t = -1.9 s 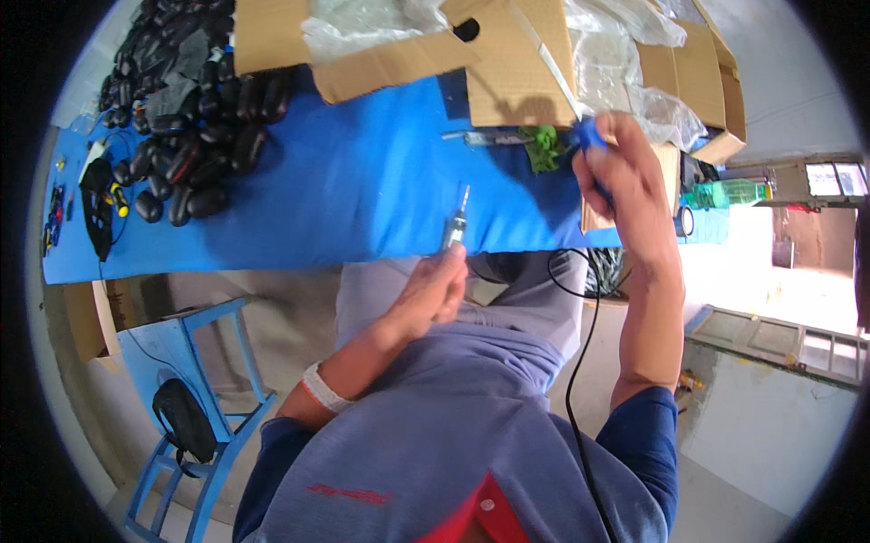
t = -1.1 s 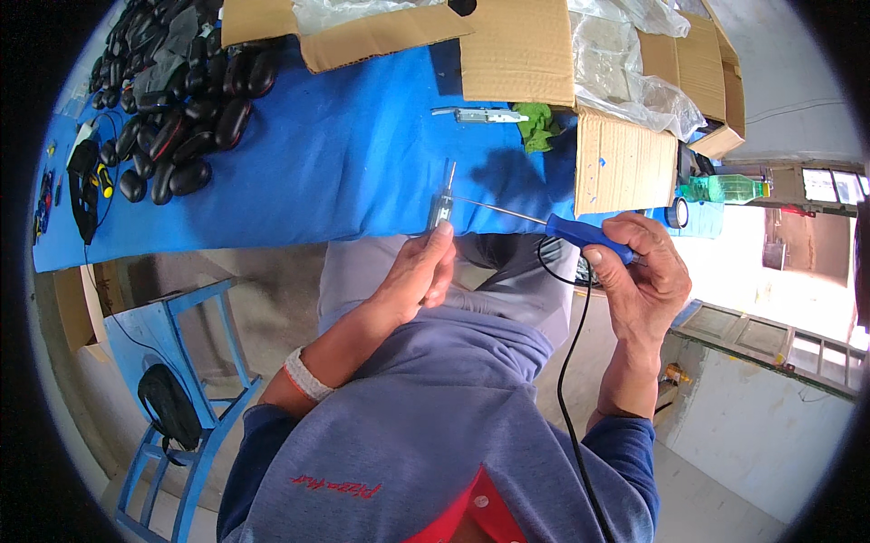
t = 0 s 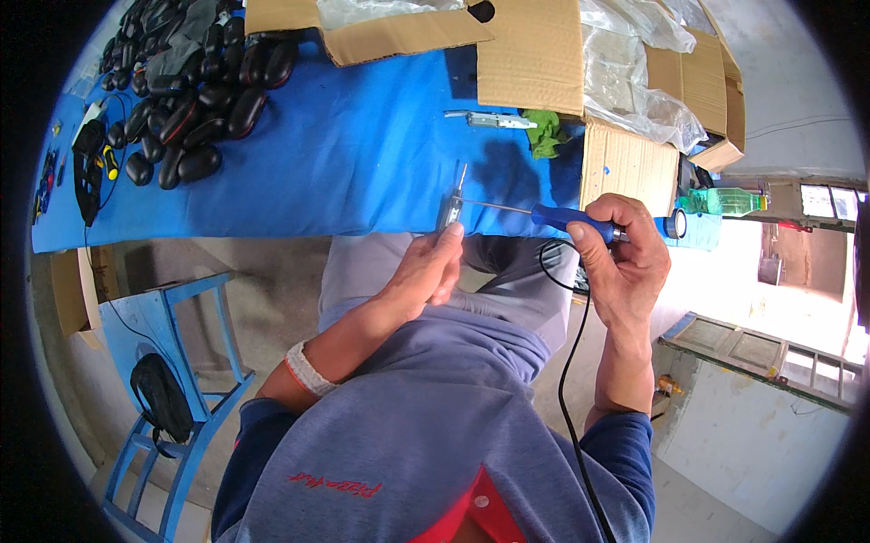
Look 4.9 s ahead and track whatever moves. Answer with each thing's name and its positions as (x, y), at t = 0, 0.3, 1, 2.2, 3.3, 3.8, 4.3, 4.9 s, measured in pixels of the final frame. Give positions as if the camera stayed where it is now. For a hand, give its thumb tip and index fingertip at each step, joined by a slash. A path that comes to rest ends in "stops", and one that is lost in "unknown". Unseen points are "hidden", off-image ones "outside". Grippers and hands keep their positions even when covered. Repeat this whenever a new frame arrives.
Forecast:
blue-handled screwdriver: (538, 214) (541, 214) (540, 207) (526, 169) (515, 158) stops
right hand: (568, 229)/(592, 213) (571, 228)/(595, 214) (582, 214)/(596, 194) (569, 155)/(586, 120) (544, 141)/(567, 102) (537, 141)/(557, 102) (537, 135)/(553, 97) (537, 133)/(543, 105)

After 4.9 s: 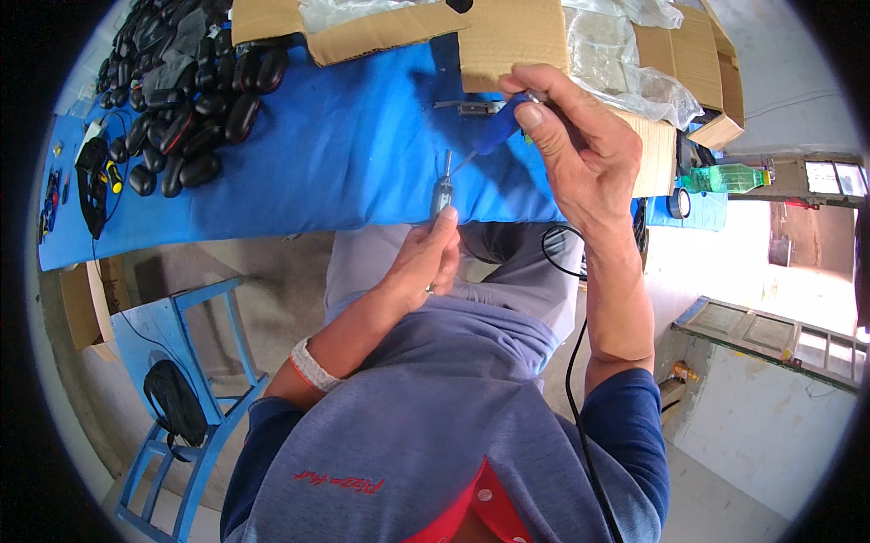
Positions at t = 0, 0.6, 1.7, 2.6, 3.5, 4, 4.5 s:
right hand: (514, 110)/(518, 82) (516, 105)/(533, 73) (528, 114)/(540, 83) (535, 114)/(541, 81) (523, 125)/(545, 90) (532, 124)/(538, 96) (535, 117)/(545, 85)

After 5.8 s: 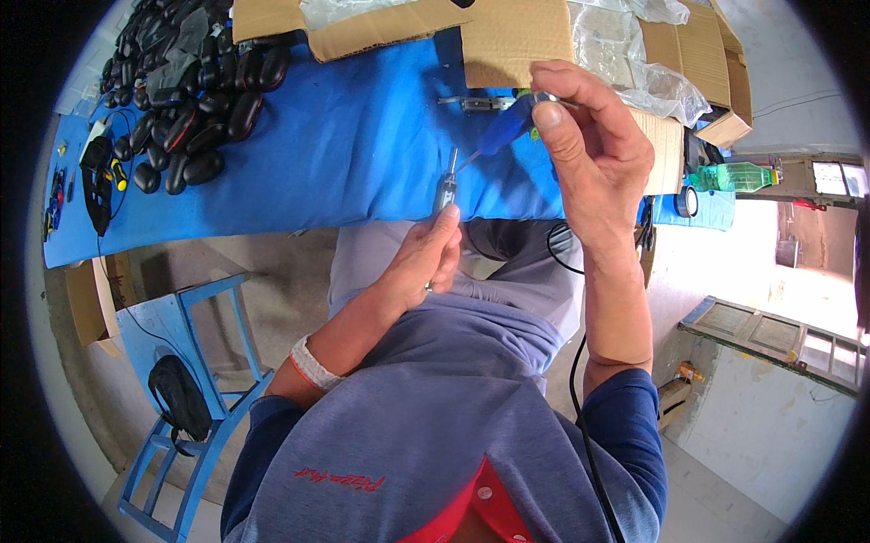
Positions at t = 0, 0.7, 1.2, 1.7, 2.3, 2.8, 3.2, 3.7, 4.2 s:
blue-handled screwdriver: (495, 137) (498, 140) (502, 134) (503, 136) (504, 135) (527, 146) (518, 153) stops
right hand: (536, 109)/(545, 80) (545, 108)/(546, 86) (550, 101)/(551, 73) (542, 108)/(551, 78) (547, 104)/(551, 79) (597, 123)/(599, 102) (578, 135)/(583, 112) stops

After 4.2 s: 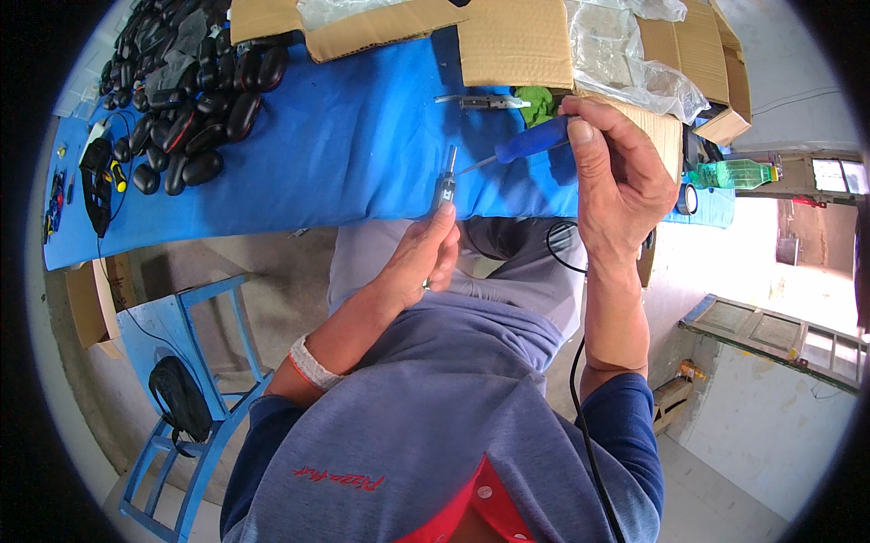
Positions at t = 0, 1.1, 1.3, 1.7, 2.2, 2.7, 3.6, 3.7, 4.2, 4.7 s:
blue-handled screwdriver: (510, 149) (512, 148) (512, 148) (504, 145) (495, 141) stops
right hand: (571, 127)/(576, 104) (574, 124)/(579, 105) (573, 124)/(578, 105) (562, 116)/(567, 94) (522, 117)/(545, 92) (518, 115)/(535, 81) (529, 112)/(536, 87) (526, 111)/(532, 84) (526, 117)/(537, 90) (530, 104)/(533, 81)

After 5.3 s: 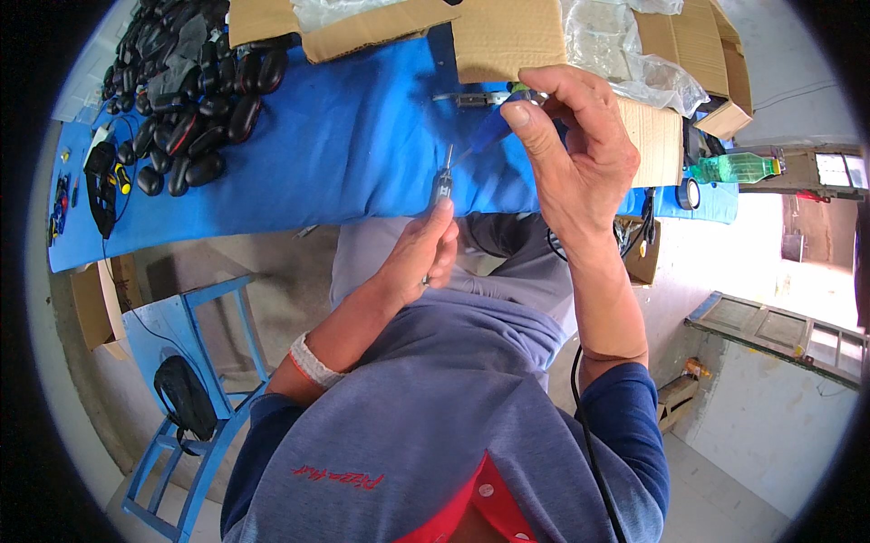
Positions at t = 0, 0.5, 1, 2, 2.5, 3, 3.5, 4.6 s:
right hand: (509, 109)/(524, 80) (517, 107)/(518, 78) (516, 113)/(512, 84) (503, 120)/(537, 93) (502, 118)/(512, 86) (517, 109)/(515, 76) (515, 116)/(528, 91) (523, 111)/(533, 81)

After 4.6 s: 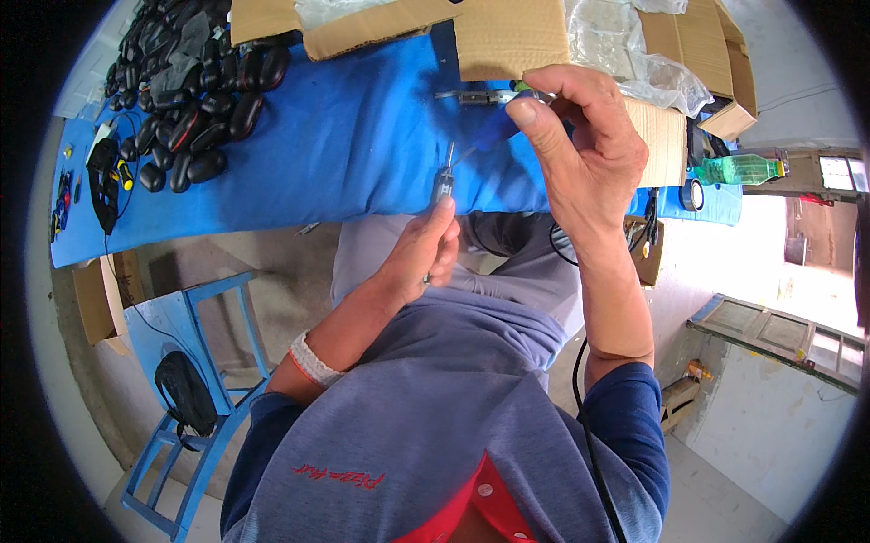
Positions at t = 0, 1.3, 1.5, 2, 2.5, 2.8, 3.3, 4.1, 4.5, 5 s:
blue-handled screwdriver: (488, 137) (485, 137) (489, 134) (492, 137) (488, 136) (491, 131) (491, 138) (565, 122) (530, 137) (517, 141)
right hand: (518, 109)/(528, 78) (510, 114)/(522, 85) (522, 109)/(525, 78) (520, 109)/(534, 87) (518, 111)/(527, 79) (527, 108)/(527, 81) (518, 113)/(527, 81) (643, 93)/(641, 66) (597, 108)/(597, 88) (578, 112)/(580, 91)

